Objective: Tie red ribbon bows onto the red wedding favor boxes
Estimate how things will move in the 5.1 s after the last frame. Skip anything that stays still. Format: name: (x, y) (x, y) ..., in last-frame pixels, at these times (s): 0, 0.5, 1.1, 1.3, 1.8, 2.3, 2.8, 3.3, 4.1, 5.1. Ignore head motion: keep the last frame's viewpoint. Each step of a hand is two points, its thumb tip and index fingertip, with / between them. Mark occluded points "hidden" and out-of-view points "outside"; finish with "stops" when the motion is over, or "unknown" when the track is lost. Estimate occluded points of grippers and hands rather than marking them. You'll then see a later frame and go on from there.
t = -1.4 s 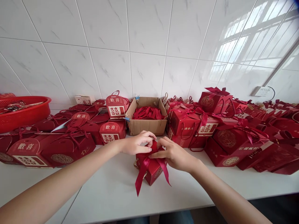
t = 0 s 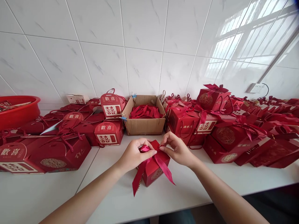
red hexagonal favor box with ribbon bow: (153, 166) (154, 166) (153, 167) (154, 167) (151, 167) (150, 169) (150, 169) (148, 166) (150, 172) (151, 171)
left hand: (157, 151)/(152, 154) (157, 151)/(151, 152) (156, 150)/(149, 153) (156, 152)/(147, 152) (148, 140)/(152, 144) (148, 143)/(154, 145) (151, 145)/(144, 154) (152, 150)/(146, 150) (153, 158)/(144, 158) (155, 156)/(143, 157)
right hand: (161, 147)/(165, 145) (161, 144)/(161, 139) (158, 148)/(167, 154) (158, 148)/(168, 154) (155, 151)/(153, 149) (148, 159)/(155, 160) (150, 158)/(155, 159) (156, 154)/(166, 160) (156, 146)/(165, 151) (153, 147)/(165, 153)

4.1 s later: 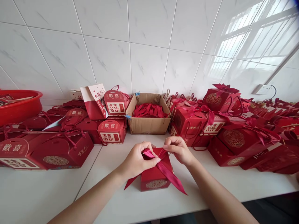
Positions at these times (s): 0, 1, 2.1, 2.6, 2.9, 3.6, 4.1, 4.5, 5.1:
red hexagonal favor box with ribbon bow: (155, 172) (156, 172) (157, 170) (198, 166) (211, 154) stops
red double-happiness favor box with cord handles: (116, 103) (116, 103) (116, 103) (116, 103) (116, 103) (116, 103) (116, 103) (116, 103) (132, 124)
left hand: (159, 159)/(149, 158) (161, 156)/(149, 157) (150, 140)/(151, 151) (153, 146)/(153, 143) (155, 148)/(154, 144) (156, 151)/(155, 145) (151, 146)/(147, 140) (116, 101)/(103, 93) unknown
right hand: (163, 147)/(171, 152) (160, 147)/(171, 153) (175, 183)/(172, 142) (204, 176)/(221, 145) (237, 171)/(257, 167) (206, 159)/(214, 163) (174, 166)/(174, 167) (152, 152)/(149, 152) (157, 149)/(153, 147)

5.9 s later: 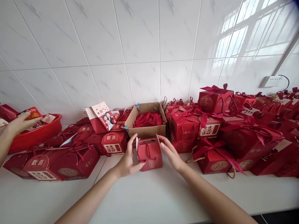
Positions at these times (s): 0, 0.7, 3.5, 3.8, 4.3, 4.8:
red satin ribbon: hidden hidden (197, 144) (183, 153) (176, 154) (173, 154)
left hand: (143, 161)/(136, 135) (124, 163)/(132, 146) (158, 161)/(153, 147) (143, 144)/(145, 137) (141, 148)/(147, 150) (151, 144)/(152, 149)
right hand: (161, 142)/(156, 136) (158, 150)/(157, 150) (185, 111)/(181, 111) (169, 139)/(166, 137) (164, 144)/(163, 139) (159, 142)/(160, 138)

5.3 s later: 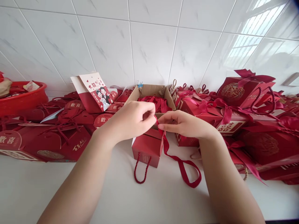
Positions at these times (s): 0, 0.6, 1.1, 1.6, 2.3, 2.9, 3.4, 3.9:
red satin ribbon: (178, 161) (165, 135) (162, 148) (162, 148) (162, 148) (147, 133) (131, 134) (147, 135)
left hand: (152, 117)/(147, 124) (134, 136)/(125, 141) (136, 134)/(127, 143) (137, 134)/(127, 142) (134, 131)/(130, 133) (102, 80)/(106, 85) (65, 64)/(68, 65) (127, 134)/(114, 136)
right hand: (159, 127)/(160, 130) (173, 102)/(174, 115) (145, 135)/(152, 139) (144, 133)/(152, 138) (149, 134)/(153, 137) (175, 144)/(170, 140) (177, 138)/(182, 136) (167, 139)/(173, 142)

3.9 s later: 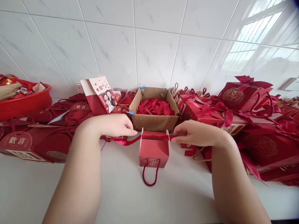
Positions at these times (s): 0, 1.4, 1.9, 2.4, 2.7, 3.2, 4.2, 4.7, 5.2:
red satin ribbon: (154, 137) (154, 134) (154, 134) (154, 134) (154, 135) (153, 137) (154, 133) (160, 133) (169, 137)
left hand: (135, 135)/(123, 138) (130, 138)/(123, 137) (116, 88)/(106, 92) (128, 135)/(133, 128) (139, 134)/(128, 141) (136, 135)/(124, 142) (134, 83)/(148, 100) (153, 95)/(153, 86) (158, 96)/(160, 85)
right hand: (173, 140)/(178, 143) (174, 136)/(186, 141) (189, 109)/(187, 122) (188, 105)/(189, 123) (184, 114)/(191, 127) (176, 141)/(188, 147) (207, 95)/(177, 102) (188, 98)/(186, 94) (198, 93)/(203, 82)

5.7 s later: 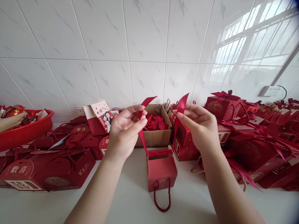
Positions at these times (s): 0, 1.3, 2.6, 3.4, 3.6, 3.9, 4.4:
red double-happiness favor box with cord handles: (162, 170) (162, 170) (162, 170) (162, 170) (162, 170) (158, 195) (159, 194)
red satin ribbon: (159, 152) (152, 156) (162, 124) (167, 126) (165, 127) (164, 127) (166, 131)
left hand: (146, 119)/(144, 108) (139, 113)/(135, 112) (165, 115)/(159, 113) (159, 138)/(156, 124) (157, 165)/(153, 144) (157, 167)/(155, 150) (171, 175)/(164, 145)
right hand: (178, 115)/(182, 107) (183, 112)/(186, 112) (167, 114)/(164, 111) (170, 112)/(169, 121) (169, 112)/(172, 124) (168, 111)/(171, 122) (171, 109)/(172, 118)

